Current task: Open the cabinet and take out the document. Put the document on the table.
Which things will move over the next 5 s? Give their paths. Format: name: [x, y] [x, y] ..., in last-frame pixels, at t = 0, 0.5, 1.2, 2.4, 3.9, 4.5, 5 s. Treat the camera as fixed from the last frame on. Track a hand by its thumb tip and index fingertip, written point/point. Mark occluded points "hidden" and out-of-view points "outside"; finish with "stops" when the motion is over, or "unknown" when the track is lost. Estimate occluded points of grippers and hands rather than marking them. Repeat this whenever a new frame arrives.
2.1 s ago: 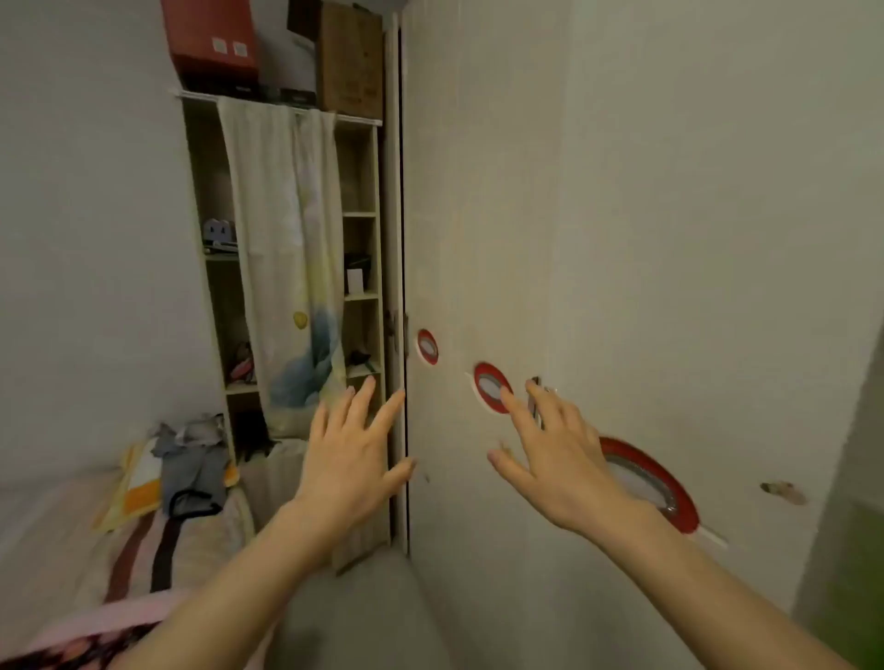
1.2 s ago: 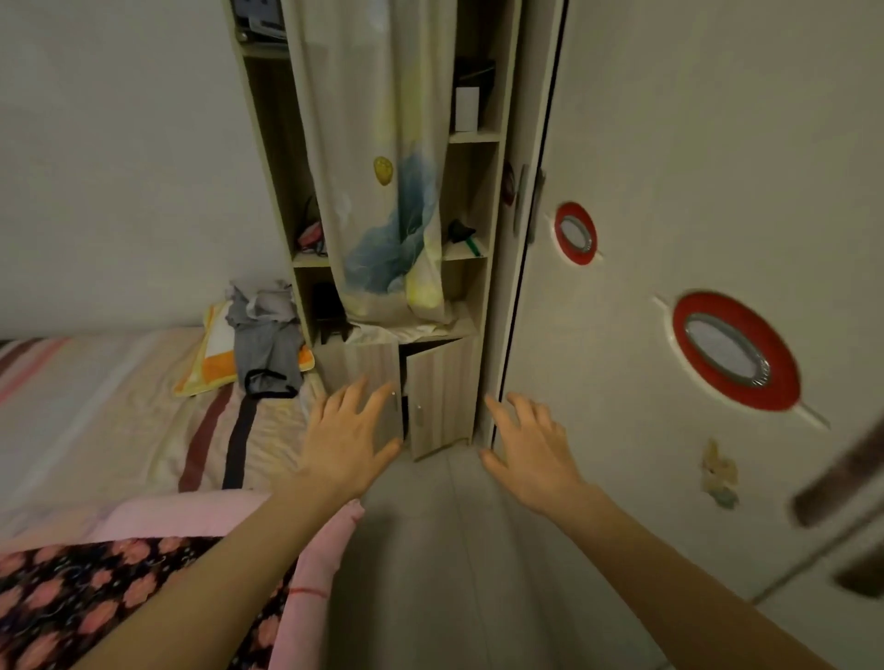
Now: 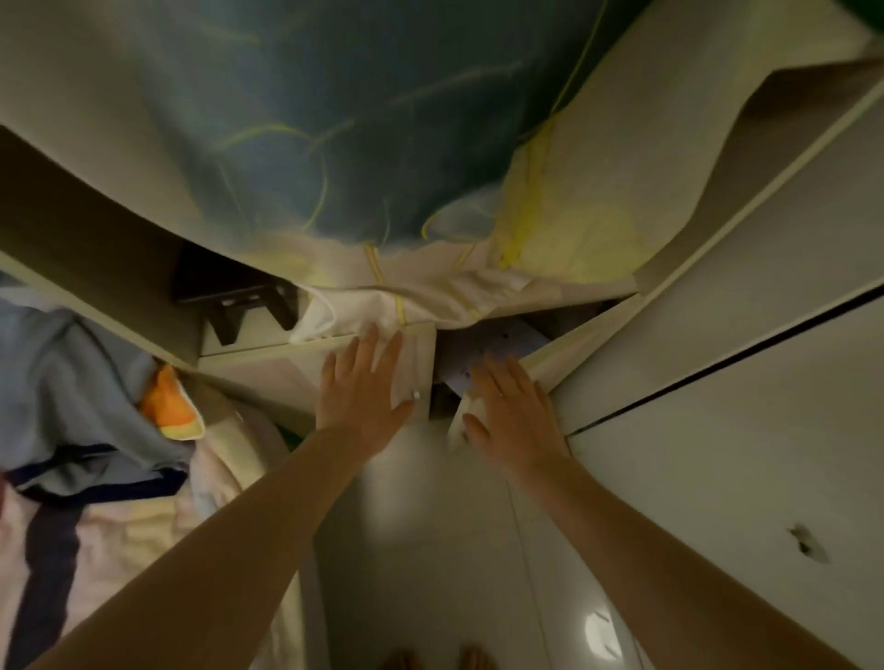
white stapled paper document: [486, 347] [486, 347] [486, 347] [479, 377] outside hidden hidden
light wood cabinet door: [559, 362] [581, 412] [638, 403] stops
left hand: [416, 391]/[397, 322] [458, 428]/[446, 361] [480, 432]/[477, 380] [475, 431]/[436, 395] outside unknown
right hand: [464, 407]/[474, 353] [580, 510]/[588, 481] [534, 448]/[537, 410] [514, 396]/[527, 358] outside unknown

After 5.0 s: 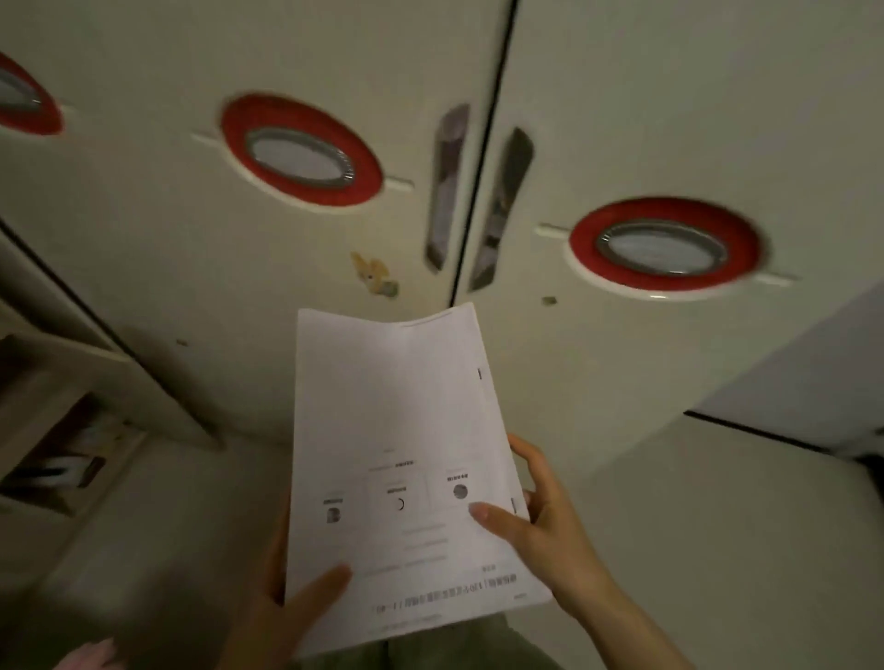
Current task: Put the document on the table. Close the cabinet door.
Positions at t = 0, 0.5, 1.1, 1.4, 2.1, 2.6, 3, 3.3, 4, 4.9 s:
white stapled paper document: [405, 477] [707, 515] outside outside outside outside outside outside outside hidden
left hand: [362, 556]/[316, 485] [605, 547]/[587, 461] outside outside outside outside outside outside outside outside
right hand: [474, 509]/[493, 443] [736, 568]/[786, 530] outside outside outside outside outside outside outside outside

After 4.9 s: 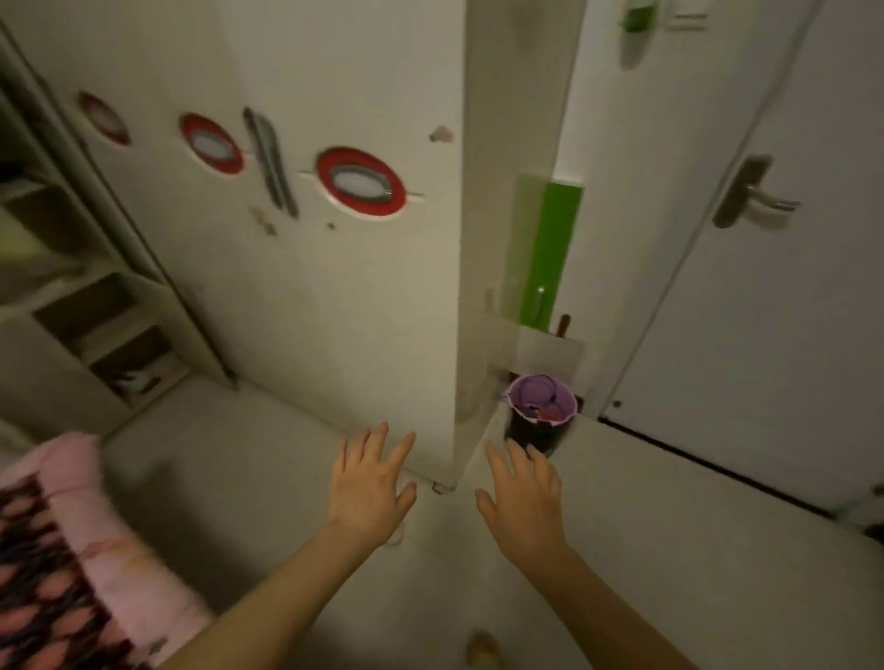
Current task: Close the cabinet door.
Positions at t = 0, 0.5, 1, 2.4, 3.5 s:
light wood cabinet door: [180, 330] [180, 330] [180, 330] [172, 315] [118, 328]
left hand: [411, 518]/[406, 462] [248, 381]/[219, 353] [94, 341]/[66, 322] [33, 309]/[12, 297] [29, 323]/[8, 305]
right hand: [476, 488]/[488, 441] [303, 364]/[294, 334] [163, 323]/[158, 298] [137, 289]/[146, 272] [80, 298]/[69, 282]

